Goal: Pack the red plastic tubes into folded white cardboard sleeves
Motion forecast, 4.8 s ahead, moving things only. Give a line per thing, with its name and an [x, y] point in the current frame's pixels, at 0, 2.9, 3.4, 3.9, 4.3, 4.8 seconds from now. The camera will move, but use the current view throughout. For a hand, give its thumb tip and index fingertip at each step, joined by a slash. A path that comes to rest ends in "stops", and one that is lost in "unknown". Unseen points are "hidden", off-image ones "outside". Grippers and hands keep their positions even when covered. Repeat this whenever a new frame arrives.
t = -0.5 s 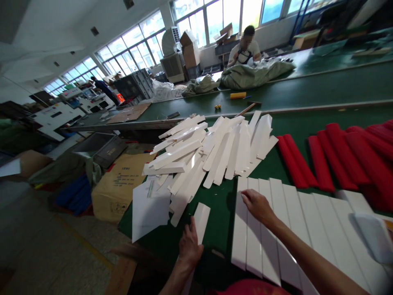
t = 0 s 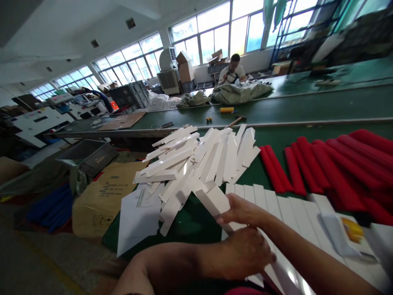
white cardboard sleeve: [249, 242] [319, 210] [323, 225] [305, 209] [309, 203] [316, 206]
bundle of red plastic tubes: hidden hidden [343, 193] [303, 193] hidden hidden
left hand: [268, 265]/[270, 262] [350, 224]/[312, 184] [348, 225]/[313, 185] [328, 209]/[295, 173] [302, 181]/[315, 175] [308, 182]/[310, 167]

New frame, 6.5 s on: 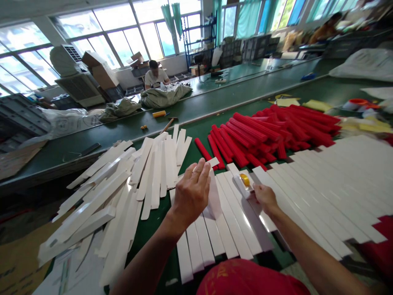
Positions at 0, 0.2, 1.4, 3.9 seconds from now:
white cardboard sleeve: [212, 193] [212, 194] [204, 198] [155, 233]
left hand: [208, 178]/[212, 164] [209, 179]/[213, 166] [210, 176]/[205, 153] [177, 184]/[172, 179]
right hand: [252, 185]/[252, 190] [248, 185]/[249, 188] [236, 184]/[240, 188] [226, 172]/[225, 170]

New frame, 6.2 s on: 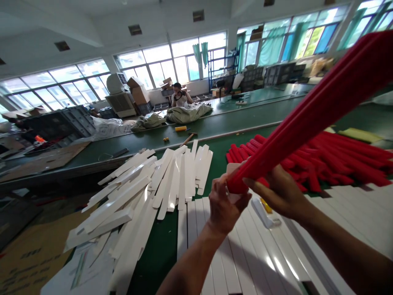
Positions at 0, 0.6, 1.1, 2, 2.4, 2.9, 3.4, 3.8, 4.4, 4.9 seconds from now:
white cardboard sleeve: [235, 195] [235, 197] [227, 191] [226, 197] [226, 200] [229, 204] [235, 196] [236, 200] [225, 196] [226, 194]
bundle of red plastic tubes: hidden [237, 169] [229, 180] hidden hidden hidden hidden hidden hidden hidden
left hand: [250, 194]/[230, 176] [250, 192]/[227, 171] [238, 185]/[228, 169] [228, 183]/[225, 168] [226, 180]/[232, 171] [227, 186]/[235, 174] [225, 186]/[233, 173] [230, 190]/[237, 177] [219, 182]/[223, 169] [230, 184]/[227, 168]

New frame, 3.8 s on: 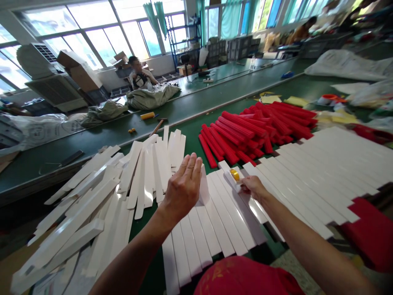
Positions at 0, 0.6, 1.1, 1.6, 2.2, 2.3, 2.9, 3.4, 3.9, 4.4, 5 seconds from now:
white cardboard sleeve: [202, 186] [190, 185] [193, 182] [191, 179] [190, 181] [185, 183] [150, 284] [143, 257] [143, 257] [143, 257] hidden
pile of empty white sleeves: [111, 193] [111, 193] [111, 193] [111, 193] [111, 193] [111, 193] [111, 193] [111, 193] [118, 187] [106, 189] [94, 192]
left hand: [198, 174]/[203, 159] [187, 169]/[189, 155] [198, 168]/[193, 152] [200, 169]/[185, 151] [198, 177]/[182, 158] [196, 174]/[171, 160] [153, 225]/[144, 226] [135, 236]/[107, 238] [139, 234]/[117, 225] [63, 268]/[22, 260] [79, 240]/[73, 229]
right hand: [238, 179]/[241, 181] [239, 188]/[246, 191] [206, 162]/[209, 164] [191, 161]/[199, 157] [192, 182]/[197, 180] [191, 190]/[193, 185] [190, 204]/[193, 203] [190, 206]/[194, 204] [165, 223]/[162, 217] [148, 253]/[121, 252] [124, 232]/[112, 216]

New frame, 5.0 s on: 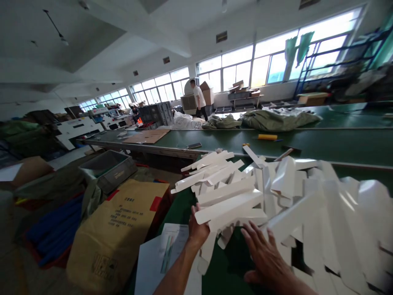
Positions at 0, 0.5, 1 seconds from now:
pile of empty white sleeves: [264, 201] [249, 186] [252, 186]
left hand: [206, 224]/[201, 207] [194, 167]/[188, 164] [206, 169]/[204, 166]
right hand: [248, 264]/[242, 230] [254, 217]/[240, 210] [274, 210]/[261, 204]

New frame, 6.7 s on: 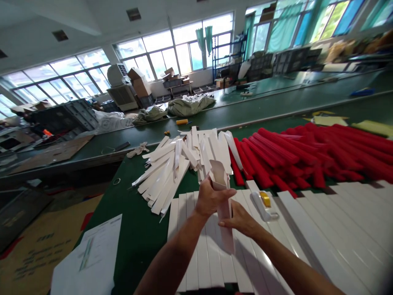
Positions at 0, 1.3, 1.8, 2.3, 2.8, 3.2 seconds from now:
white cardboard sleeve: [223, 209] [211, 185] [219, 185] [224, 190] [215, 186] [213, 191]
bundle of red plastic tubes: hidden hidden hidden [223, 173] [215, 173] [213, 173]
left hand: [237, 189]/[226, 176] [225, 177]/[201, 167] [235, 185]/[209, 172] [236, 184]/[212, 170] [226, 181]/[207, 169] [206, 173]/[210, 170]

